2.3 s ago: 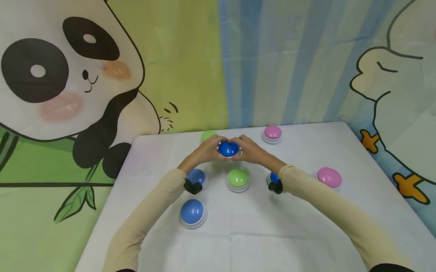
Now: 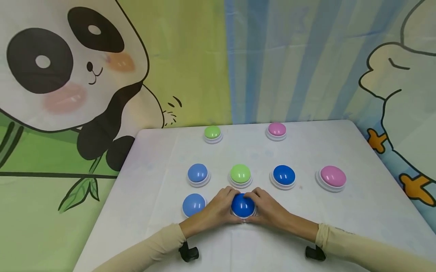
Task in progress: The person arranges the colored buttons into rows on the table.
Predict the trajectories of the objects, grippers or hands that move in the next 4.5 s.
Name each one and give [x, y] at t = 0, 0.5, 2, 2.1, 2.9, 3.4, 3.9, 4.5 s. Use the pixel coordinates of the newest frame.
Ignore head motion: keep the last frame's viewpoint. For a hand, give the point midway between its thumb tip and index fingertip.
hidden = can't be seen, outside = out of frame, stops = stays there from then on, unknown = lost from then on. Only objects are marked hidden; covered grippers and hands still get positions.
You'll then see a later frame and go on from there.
green button: [213, 134] [213, 134] [213, 134] [213, 134] [212, 134] [216, 131] [228, 152] [243, 157]
left hand: [242, 208] [241, 208] [223, 163] [216, 151] [209, 136] [214, 134] [224, 154] [238, 160]
right hand: [243, 211] [244, 209] [228, 168] [225, 156] [212, 136] [216, 133] [229, 154] [244, 161]

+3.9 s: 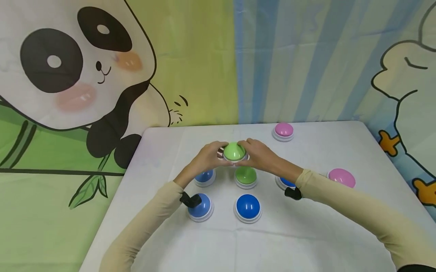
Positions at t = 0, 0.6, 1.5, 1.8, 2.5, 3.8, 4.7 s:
green button: [234, 153] [250, 158] [264, 187] [280, 190] [303, 199] [299, 210] [299, 210]
left hand: [230, 155] [244, 161] [260, 190] [276, 195] [298, 204] [292, 199] [278, 131]
right hand: [235, 155] [250, 162] [265, 192] [281, 196] [304, 206] [300, 201] [283, 131]

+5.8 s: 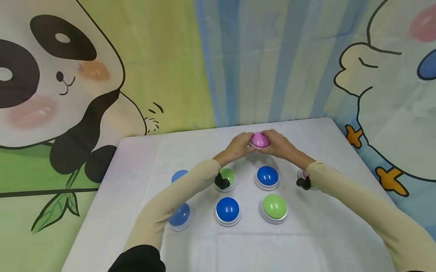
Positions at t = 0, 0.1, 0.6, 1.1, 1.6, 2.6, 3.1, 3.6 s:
pink button: [260, 141] [262, 146] [272, 154] [276, 166] [284, 180] [320, 202] [329, 204] [329, 206]
left hand: [255, 143] [257, 148] [266, 155] [270, 168] [279, 182] [315, 203] [325, 207] [324, 209]
right hand: [259, 143] [260, 148] [271, 156] [276, 170] [285, 184] [320, 207] [329, 210] [327, 211]

